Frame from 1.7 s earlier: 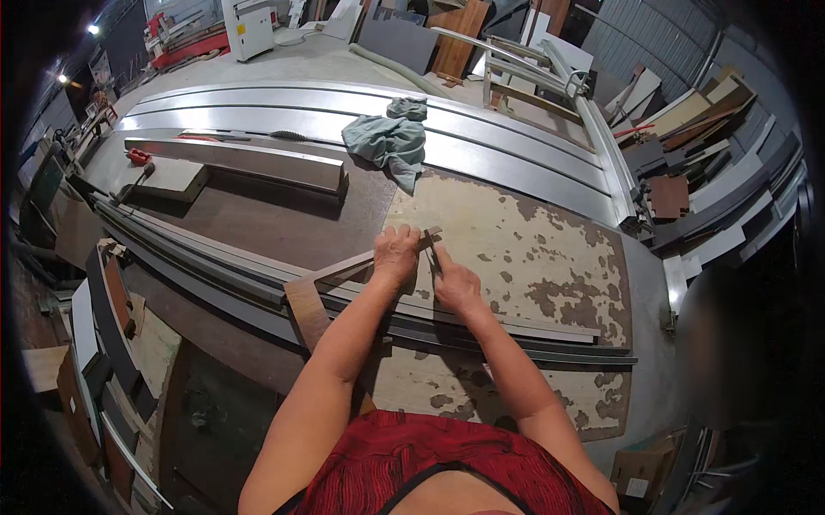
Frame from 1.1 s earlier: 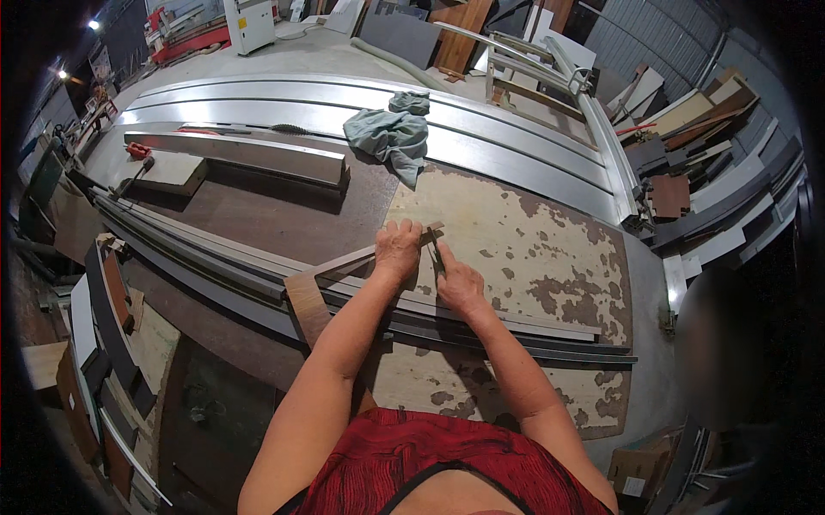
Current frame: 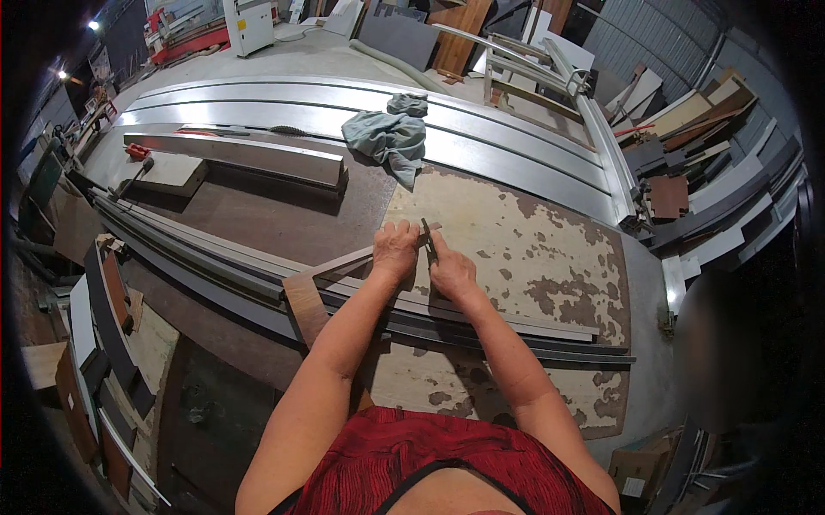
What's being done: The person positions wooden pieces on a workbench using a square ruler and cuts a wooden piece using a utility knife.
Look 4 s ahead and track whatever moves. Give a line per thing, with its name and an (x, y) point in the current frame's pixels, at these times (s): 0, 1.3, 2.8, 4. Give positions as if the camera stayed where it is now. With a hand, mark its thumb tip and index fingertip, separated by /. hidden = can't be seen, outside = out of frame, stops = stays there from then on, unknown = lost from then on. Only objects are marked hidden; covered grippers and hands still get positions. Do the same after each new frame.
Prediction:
green utility knife: (429, 241) (446, 257) (434, 247) (433, 244)
right hand: (438, 260)/(436, 231) (448, 274)/(449, 242) (440, 263)/(438, 232) (440, 262)/(439, 232)

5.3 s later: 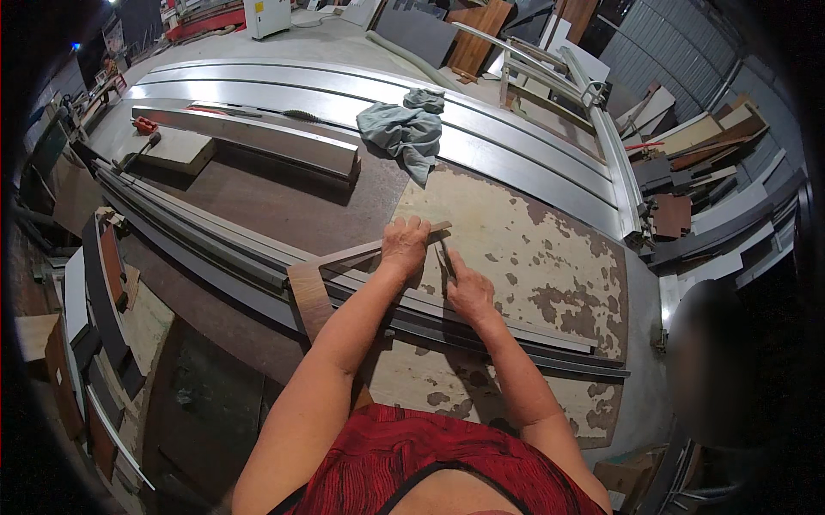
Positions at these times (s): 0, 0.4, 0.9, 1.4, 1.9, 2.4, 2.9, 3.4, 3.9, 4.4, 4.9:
green utility knife: (449, 263) (455, 259) (445, 248) (447, 246) (444, 245) (443, 247) (447, 254) (479, 274) stops
L-shaped wooden square piece: (321, 261) (321, 261) (321, 261) (321, 261) (321, 261) (321, 261) (321, 261) (321, 261) (349, 248) (318, 259) (320, 257)
left hand: (422, 238)/(424, 229) (422, 237)/(425, 231) (423, 238)/(424, 229) (424, 237)/(426, 229) (424, 237)/(425, 229) (424, 238)/(426, 230) (423, 237)/(425, 229) (427, 238)/(424, 229) (352, 254)/(368, 220) (301, 353)/(342, 329) (324, 354)/(355, 331)
right hand: (452, 277)/(453, 247) (456, 275)/(457, 243) (451, 266)/(451, 234) (452, 264)/(452, 234) (449, 265)/(451, 233) (449, 267)/(451, 235) (451, 271)/(452, 240) (475, 280)/(487, 254) stops

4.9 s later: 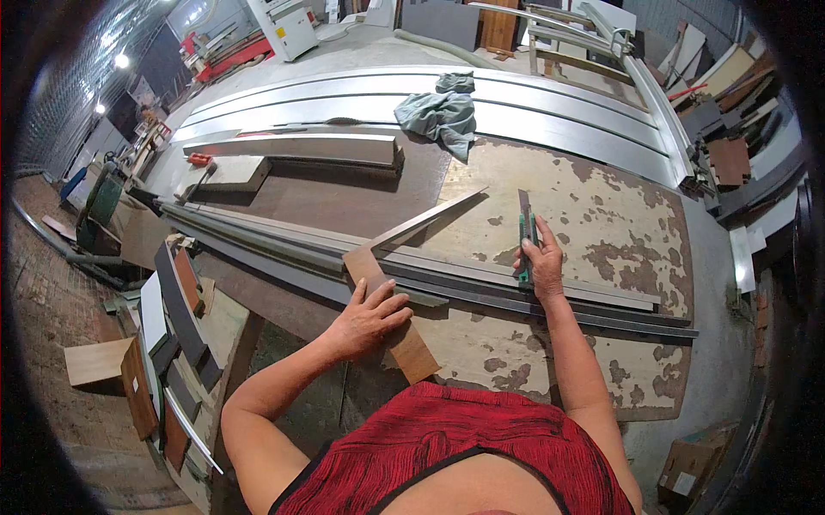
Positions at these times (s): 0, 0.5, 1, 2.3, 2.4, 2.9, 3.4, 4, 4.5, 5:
green utility knife: (527, 237) (526, 236) (524, 235) (478, 194) stops
L-shaped wooden square piece: (375, 242) (379, 236) (371, 226) (366, 222) (367, 222) (366, 221) (364, 220) stops
left hand: (384, 330)/(410, 304) (359, 251)/(367, 219) (344, 208)/(350, 181) (347, 191)/(349, 173) stops
right hand: (525, 241)/(535, 215) (525, 241)/(535, 215) (524, 243)/(533, 216) (485, 209)/(482, 184) (485, 209)/(482, 183) (486, 210)/(481, 184) (488, 214)/(483, 190) (489, 216)/(484, 190) (490, 222)/(485, 194) (486, 213)/(482, 187)

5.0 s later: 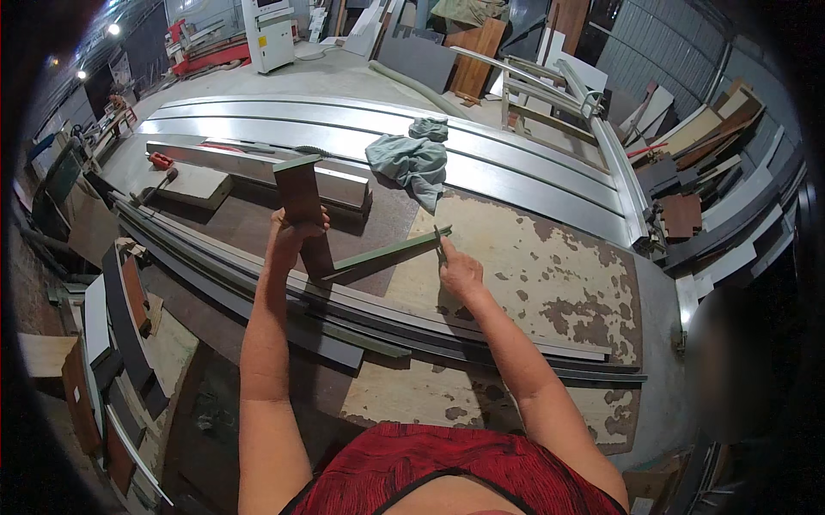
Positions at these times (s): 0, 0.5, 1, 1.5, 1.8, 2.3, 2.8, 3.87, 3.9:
green utility knife: (441, 247) (448, 249) (438, 253) (436, 249) (442, 257) (445, 259) (455, 248) (318, 474) (315, 482)
left hand: (318, 229)/(322, 211) (319, 232)/(323, 214) (320, 234)/(323, 216) (328, 248)/(328, 232) (338, 282)/(337, 267) (361, 354)/(376, 340) (397, 283)/(404, 264) (434, 263)/(421, 239) (434, 263)/(421, 239)
right hand: (447, 265)/(445, 239) (450, 264)/(450, 238) (447, 274)/(444, 245) (447, 269)/(442, 243) (451, 278)/(448, 249) (452, 281)/(452, 252) (451, 266)/(460, 236) (358, 480)/(298, 453) (360, 494)/(295, 469)

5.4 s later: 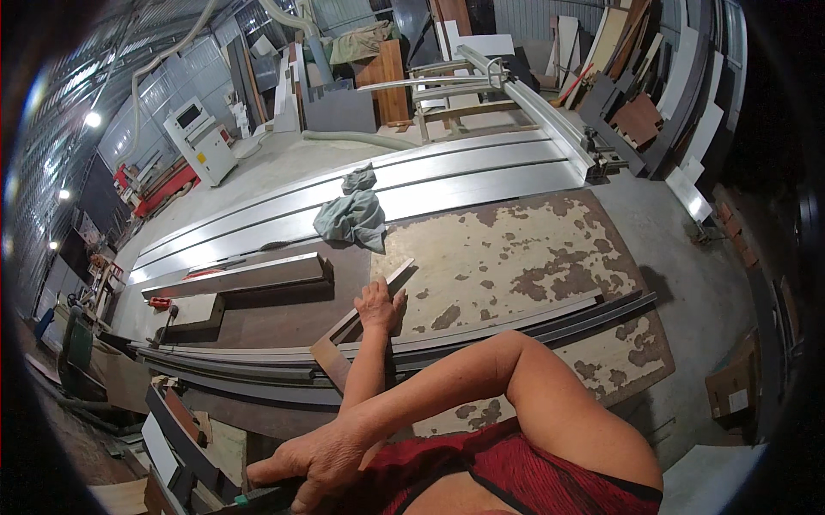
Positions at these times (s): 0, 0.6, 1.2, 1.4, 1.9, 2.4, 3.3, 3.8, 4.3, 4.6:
green utility knife: (264, 494) (268, 512) (272, 505) (292, 411) (413, 286) (406, 288) (401, 286) (400, 283) (402, 283) (410, 288)
right hand: outside/(262, 496) outside (320, 514)/(285, 502) (326, 432)/(305, 411) (424, 299)/(414, 276) (418, 303)/(407, 278) (416, 297)/(404, 273) (413, 295)/(402, 274) (414, 294)/(404, 273) (423, 302)/(412, 278)

